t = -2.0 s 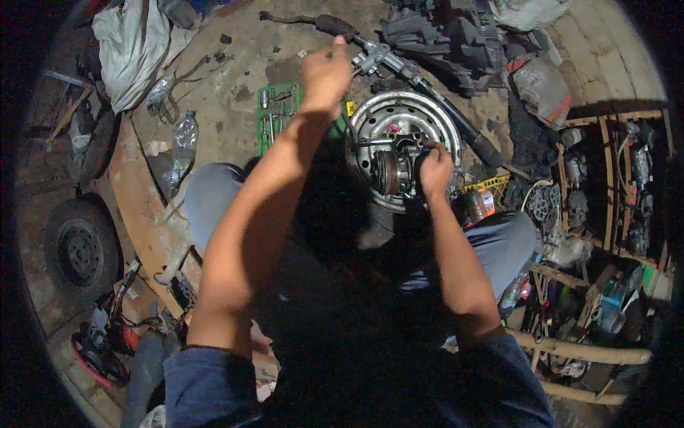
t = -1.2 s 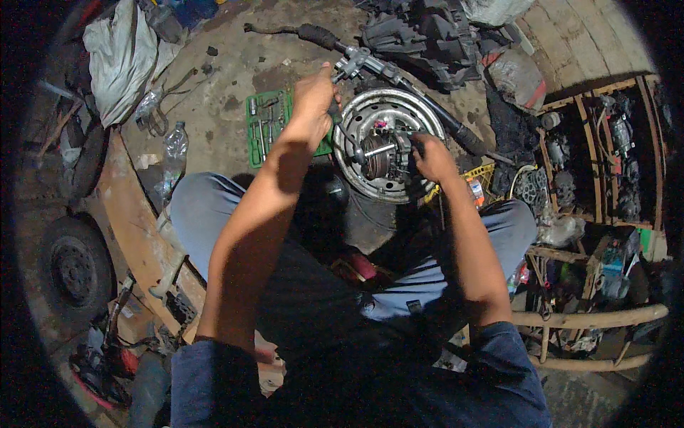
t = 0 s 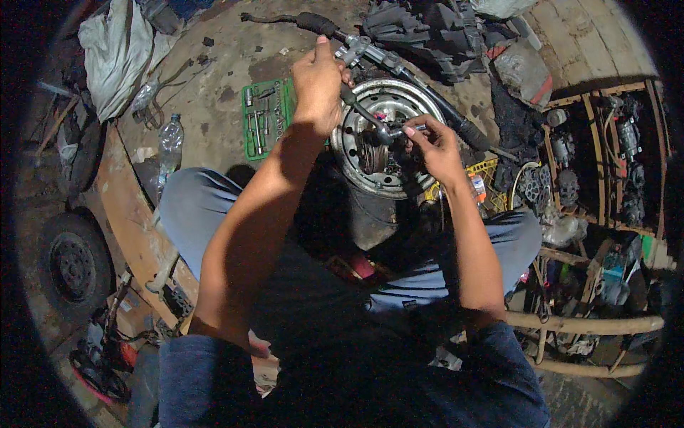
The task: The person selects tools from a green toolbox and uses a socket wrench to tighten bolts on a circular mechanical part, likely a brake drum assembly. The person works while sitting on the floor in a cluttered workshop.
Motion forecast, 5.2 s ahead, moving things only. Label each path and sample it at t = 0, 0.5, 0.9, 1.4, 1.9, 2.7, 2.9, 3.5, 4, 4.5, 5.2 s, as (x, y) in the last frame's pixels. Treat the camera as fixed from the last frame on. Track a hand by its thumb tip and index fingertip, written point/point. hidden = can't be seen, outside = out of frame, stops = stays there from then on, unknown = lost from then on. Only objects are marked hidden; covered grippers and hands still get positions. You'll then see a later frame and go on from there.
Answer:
ratchet wrench with socket extension: (363, 112) (387, 119) (487, 123) (478, 133) (481, 151) (446, 153) (443, 157) (422, 161) (463, 157) (474, 157) (470, 144)
metal compressor with round pulley: (389, 151) (389, 151) (389, 151) (389, 151) (413, 145) (387, 149) (389, 145) (382, 132) (389, 136) (407, 145) (408, 147)
left hand: (328, 35)/(341, 58) (393, 50)/(401, 76) (438, 126)/(433, 112) (458, 121)/(442, 121) (371, 101)/(372, 104) (375, 144)/(356, 136) (383, 137)/(355, 127) (383, 127)/(351, 99) (395, 104)/(374, 91) (423, 111)/(416, 100) (425, 111)/(416, 99)
right hand: (408, 131)/(407, 125) (383, 149)/(388, 129) (482, 114)/(470, 107) (479, 139)/(481, 139) (465, 136)/(459, 141) (442, 144)/(437, 152) (435, 145)/(430, 153) (410, 155)/(413, 162) (459, 144)/(456, 144) (456, 147)/(463, 156) (451, 134)/(455, 146)

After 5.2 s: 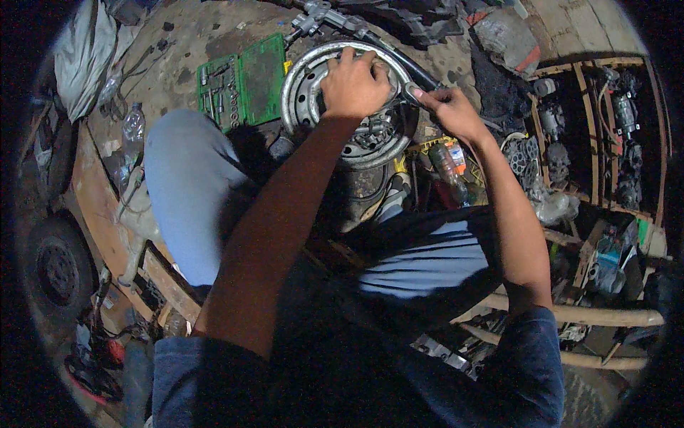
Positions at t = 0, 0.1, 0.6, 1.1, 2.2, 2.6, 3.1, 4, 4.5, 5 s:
ratchet wrench with socket extension: (438, 105) (439, 104) (439, 105) (413, 134) (433, 124) (424, 124) (428, 113) (438, 118) (441, 117) (443, 114)
left hand: (380, 69)/(371, 57) (380, 68)/(372, 57) (379, 68)/(372, 57) (381, 67)/(373, 56) (380, 70)/(374, 56) (388, 78)/(384, 57) (406, 111)/(413, 82) (393, 100)/(406, 76) (393, 99)/(407, 74) (392, 105)/(413, 76)
right hand: (414, 93)/(422, 108) (414, 93)/(423, 106) (408, 97)/(424, 110) (402, 97)/(404, 119) (402, 92)/(415, 120) (404, 120)/(423, 113) (416, 122)/(422, 107) (454, 127)/(454, 129) (454, 128)/(454, 130) (449, 134)/(456, 119)

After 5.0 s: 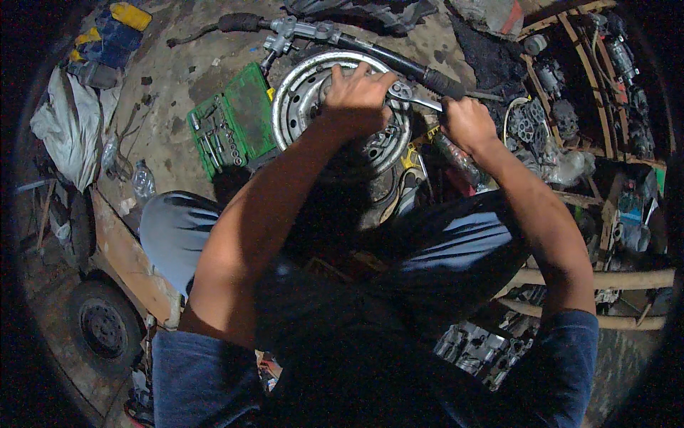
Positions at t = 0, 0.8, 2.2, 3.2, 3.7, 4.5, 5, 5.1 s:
ratchet wrench with socket extension: (435, 105) (427, 101) (423, 83) (418, 97) (420, 88) (419, 97) (416, 90) (422, 91)
left hand: (380, 112)/(393, 78) (375, 121)/(364, 70) (370, 123)/(367, 77) (323, 115)/(290, 109) (345, 90)/(322, 76) (335, 74)/(315, 76) stops
right hand: (446, 124)/(449, 107) (446, 108)/(448, 107) (438, 85)/(433, 75) (410, 100)/(423, 96) (406, 98)/(430, 90) (401, 98)/(425, 100) (405, 102)/(419, 86) (412, 102)/(424, 86)

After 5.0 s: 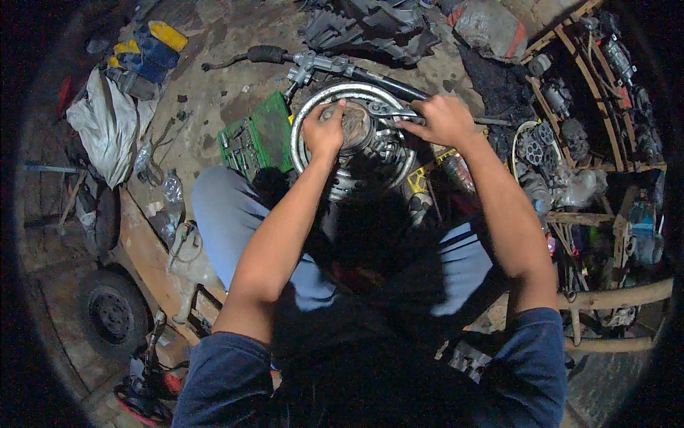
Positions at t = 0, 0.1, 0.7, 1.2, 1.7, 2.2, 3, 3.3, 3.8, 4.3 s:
ratchet wrench with socket extension: (414, 114) (420, 116) (407, 134) (403, 141) (406, 135) (408, 136) (414, 126) (423, 149) (416, 103) (403, 101)
left hand: (345, 102)/(333, 106) (345, 101)/(332, 106) (341, 101)/(329, 107) (343, 100)/(332, 106) (342, 101)/(329, 107) (342, 101)/(328, 106) (356, 112)/(354, 102) (356, 110)/(356, 103) (353, 114)/(356, 101) (350, 118)/(353, 99)
right hand: (403, 126)/(418, 112) (410, 126)/(423, 111) (399, 156)/(410, 147) (391, 141)/(398, 118) (382, 118)/(393, 121) (389, 115)/(400, 127) (391, 121)/(403, 119) (404, 150)/(411, 148) (397, 103)/(407, 100) (387, 105)/(396, 100)

